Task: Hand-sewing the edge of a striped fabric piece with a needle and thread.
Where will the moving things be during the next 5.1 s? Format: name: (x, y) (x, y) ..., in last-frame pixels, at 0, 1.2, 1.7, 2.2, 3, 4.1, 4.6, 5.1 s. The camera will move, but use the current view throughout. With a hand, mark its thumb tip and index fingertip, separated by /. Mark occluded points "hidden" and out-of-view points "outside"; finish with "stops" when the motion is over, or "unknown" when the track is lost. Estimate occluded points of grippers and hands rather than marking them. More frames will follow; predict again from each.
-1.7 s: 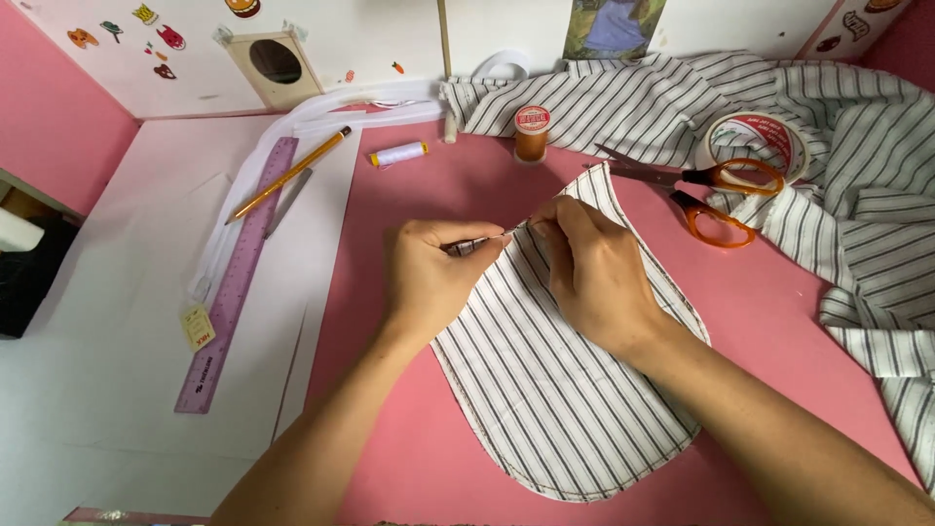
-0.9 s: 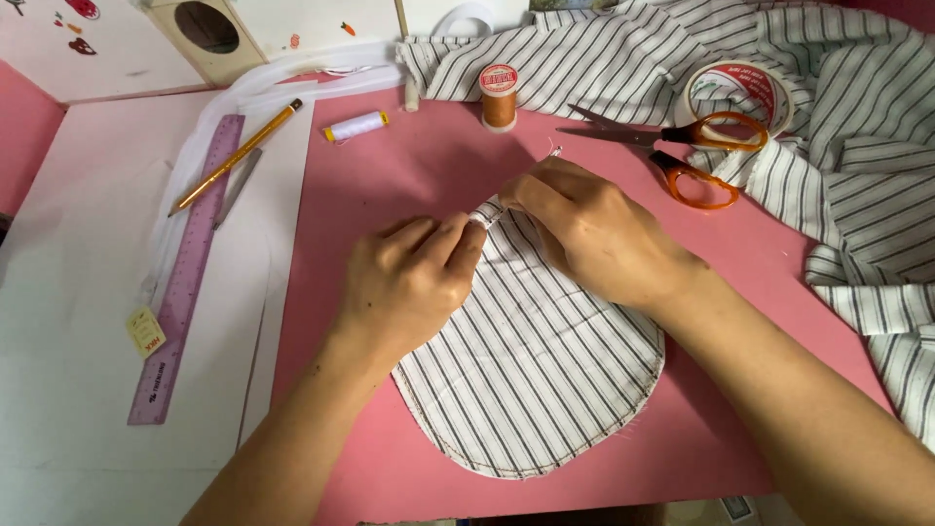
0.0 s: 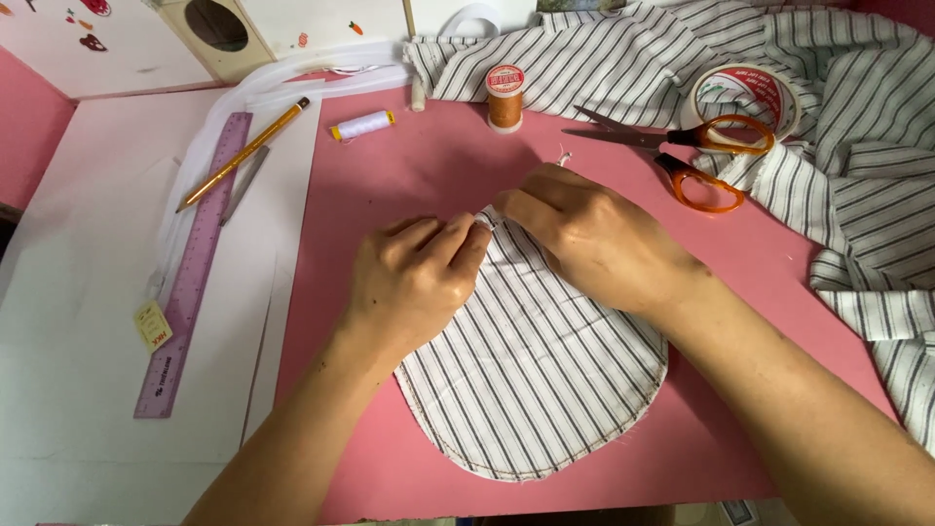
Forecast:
rounded striped fabric piece: (529, 339) (544, 370) (539, 373) (556, 332) (546, 342) (548, 339) (548, 345) (553, 349)
sewing needle with thread: (494, 222) (494, 222) (476, 223) (600, 108) (494, 219) (491, 215) (492, 217) (497, 211)
left hand: (466, 223)/(477, 234) (484, 228)/(493, 213) (482, 225)/(492, 222) (481, 209)/(486, 201) (476, 212)/(481, 205) (475, 212)/(478, 204) (474, 215)/(481, 206) (484, 218)/(497, 228)
right hand: (534, 200)/(504, 209) (513, 214)/(500, 221) (486, 229)/(475, 224) (593, 123)/(598, 136) (515, 229)/(509, 228) (514, 226)/(507, 227) (511, 229)/(505, 228) (511, 220)/(507, 220)

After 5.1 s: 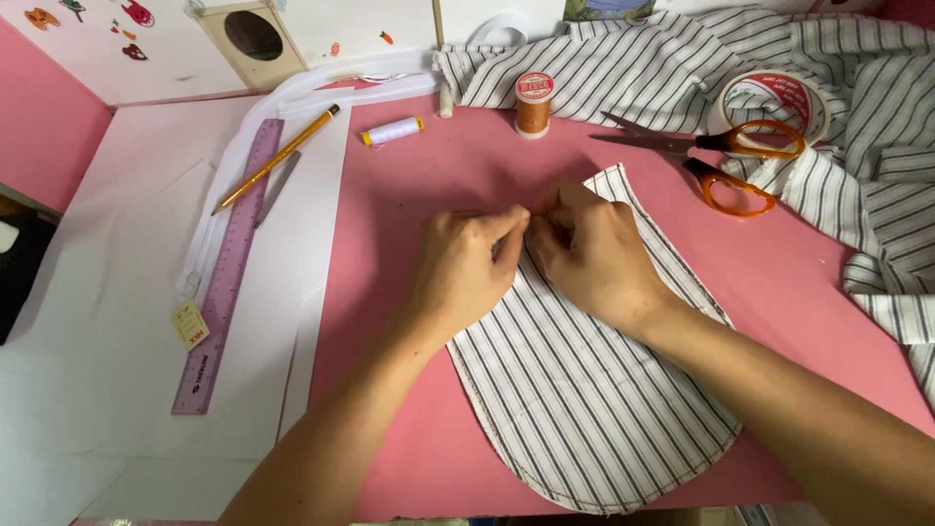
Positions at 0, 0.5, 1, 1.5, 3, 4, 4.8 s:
rounded striped fabric piece: (587, 351) (587, 337) (588, 342) (584, 361) (560, 383) (569, 360) (565, 359)
sewing needle with thread: (530, 215) (530, 215) (529, 212) (543, 211) (667, 90) (544, 230) (524, 224)
left hand: (518, 221)/(531, 231) (511, 214)/(523, 213) (508, 217)/(525, 217) (531, 220)/(534, 229) (529, 253)/(534, 231) (501, 227)/(506, 216) (499, 225)/(504, 214)
right hand: (544, 223)/(540, 223) (542, 214)/(553, 189) (539, 215)/(565, 193) (549, 204)/(552, 218) (685, 84)/(672, 111) (551, 232)/(556, 233) (543, 232)/(544, 239)

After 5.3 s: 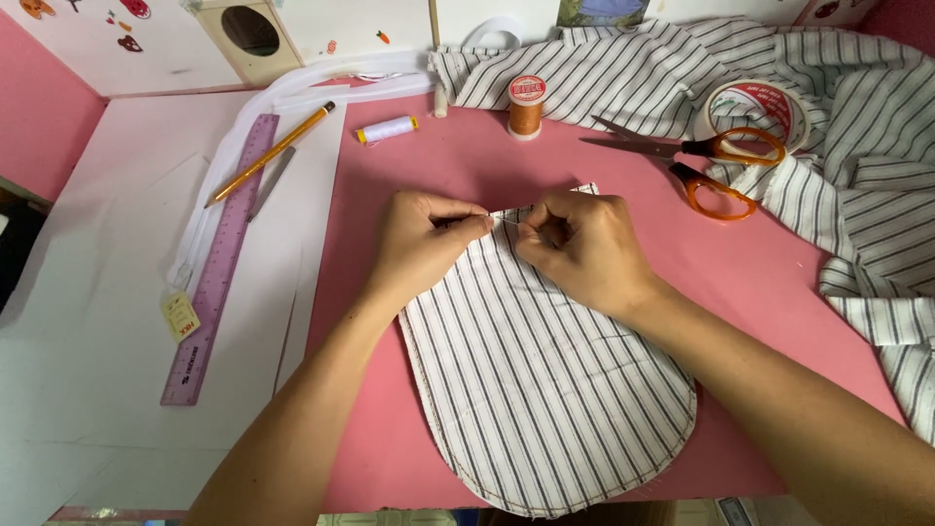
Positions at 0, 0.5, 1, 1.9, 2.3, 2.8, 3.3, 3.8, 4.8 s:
rounded striped fabric piece: (548, 355) (576, 374) (561, 340) (545, 333) (544, 336) (541, 347) (552, 369) (556, 360) (568, 321)
sewing needle with thread: (510, 222) (514, 236) (521, 200) (532, 207) (530, 211) (519, 219) (520, 224) (510, 216) (541, 201)
left hand: (487, 224)/(491, 213) (513, 252)/(516, 236) (502, 211)/(511, 209) (508, 214)/(515, 231) (508, 219)/(515, 233) (501, 212)/(507, 228) (508, 233)/(517, 226) (502, 221)/(502, 208) (488, 201)/(492, 194)
right hand: (528, 229)/(532, 236) (522, 235)/(533, 244) (539, 190)/(529, 197) (547, 187)/(535, 198) (544, 189)/(534, 203) (525, 204)/(526, 216) (560, 175)/(546, 154) (516, 220)/(518, 221) (556, 204)/(553, 174)

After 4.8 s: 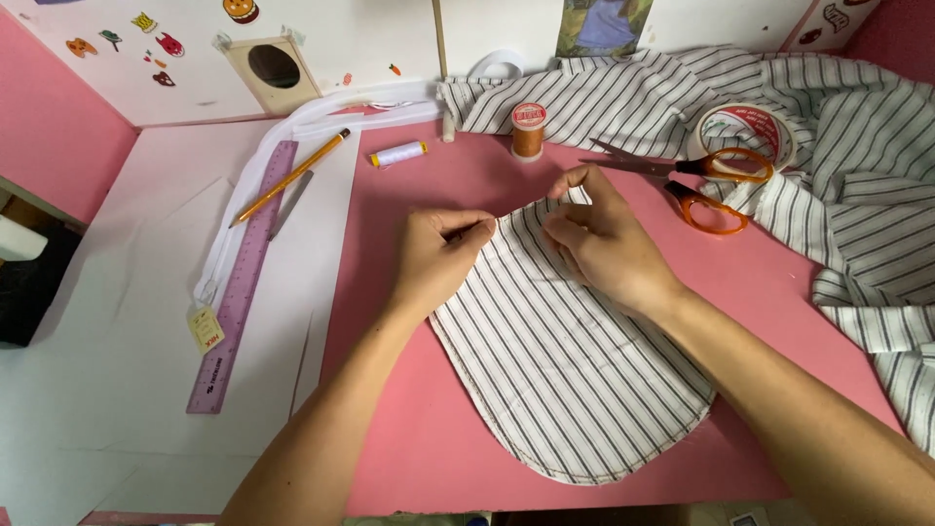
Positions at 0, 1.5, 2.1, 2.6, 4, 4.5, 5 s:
rounded striped fabric piece: (570, 336) (572, 337) (575, 327) (580, 352) (596, 372) (572, 390) (556, 361)
sewing needle with thread: (542, 222) (511, 232) (522, 227) (530, 228) (617, 144) (651, 119) (537, 230)
left hand: (492, 222)/(495, 215) (499, 234)/(509, 224) (502, 232)/(520, 240) (513, 237)/(530, 234) (526, 253)/(536, 243) (530, 260)/(533, 267) (512, 258)/(524, 257)
right hand: (556, 225)/(553, 197) (526, 235)/(523, 243) (525, 226)/(518, 238) (528, 224)/(528, 226) (615, 156)/(613, 164) (656, 120)/(654, 137) (551, 222)/(545, 224)

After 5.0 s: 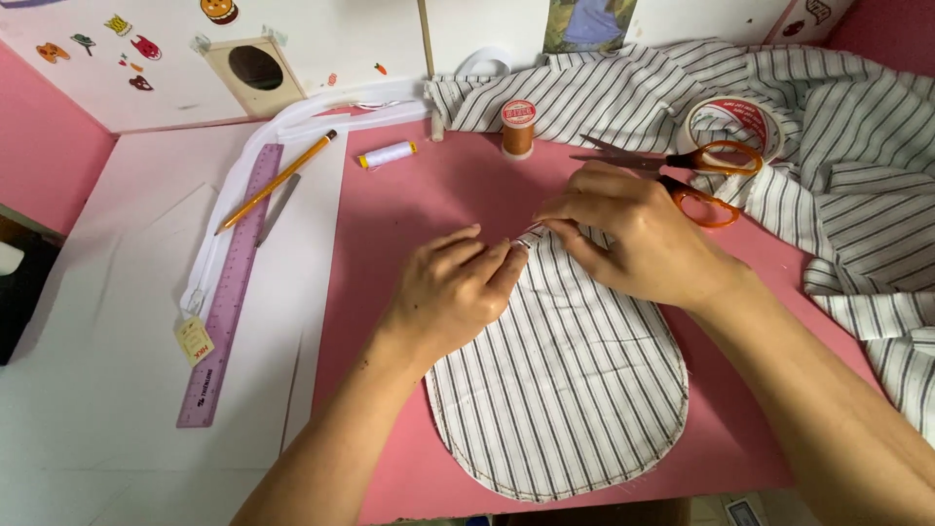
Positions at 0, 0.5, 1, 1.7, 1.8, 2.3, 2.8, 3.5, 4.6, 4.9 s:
rounded striped fabric piece: (555, 358) (570, 367) (574, 352) (570, 351) (569, 351) (571, 350) (573, 345) (556, 332) (573, 367) (583, 381)
sewing needle with thread: (532, 226) (533, 230) (514, 232) (510, 230) (509, 230) (507, 232) (515, 228) (521, 226) (527, 242) (531, 240)
left hand: (507, 255)/(519, 254) (503, 246)/(513, 245) (494, 235)/(500, 227) (496, 237)/(500, 228) (496, 237)/(501, 228) (505, 239)/(501, 226) (490, 238)/(509, 241) (502, 239)/(509, 246) (508, 245)/(516, 249) (521, 254)/(529, 240)
right hand: (546, 218)/(540, 220) (559, 207)/(545, 213) (525, 234)/(521, 234) (524, 234)/(520, 233) (522, 234)/(520, 231) (519, 237)/(515, 238) (532, 235)/(529, 232) (556, 212)/(539, 219) (533, 237)/(529, 237) (533, 217)/(529, 211)

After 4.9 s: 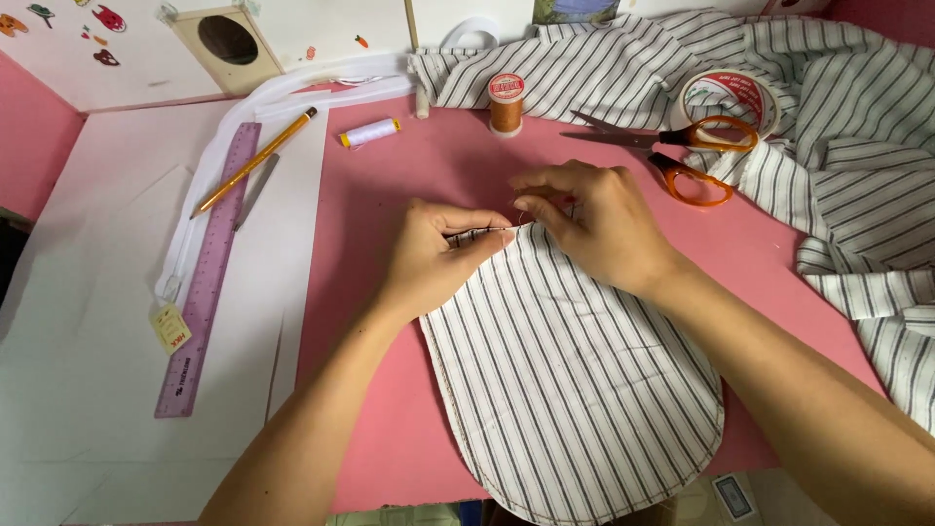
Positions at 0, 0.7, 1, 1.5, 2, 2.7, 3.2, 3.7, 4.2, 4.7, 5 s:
rounded striped fabric piece: (573, 365) (568, 363) (568, 344) (569, 353) (562, 319) (578, 308) (576, 309) (579, 301) stops
sewing needle with thread: (519, 221) (511, 221) (498, 205) (497, 218) (553, 155) (519, 177) (529, 168) (543, 163) (514, 182) (507, 206) (506, 205)
left hand: (508, 235)/(517, 221) (503, 230)/(509, 214) (489, 210)/(495, 195) (490, 220)/(499, 205) (475, 208)/(479, 201) (472, 212)/(483, 224) (486, 221)/(470, 252) (468, 230)/(453, 240) (494, 216)/(487, 209) (498, 216)/(483, 197) (498, 216)/(485, 197)
right hand: (520, 196)/(516, 190) (525, 204)/(508, 218) (505, 217)/(502, 195) (496, 223)/(495, 208) (552, 164)/(560, 171) (532, 192)/(519, 189) (538, 182)/(524, 179) (550, 175)/(539, 170) (527, 191)/(519, 191) (517, 214)/(513, 216) (518, 211)/(512, 216)

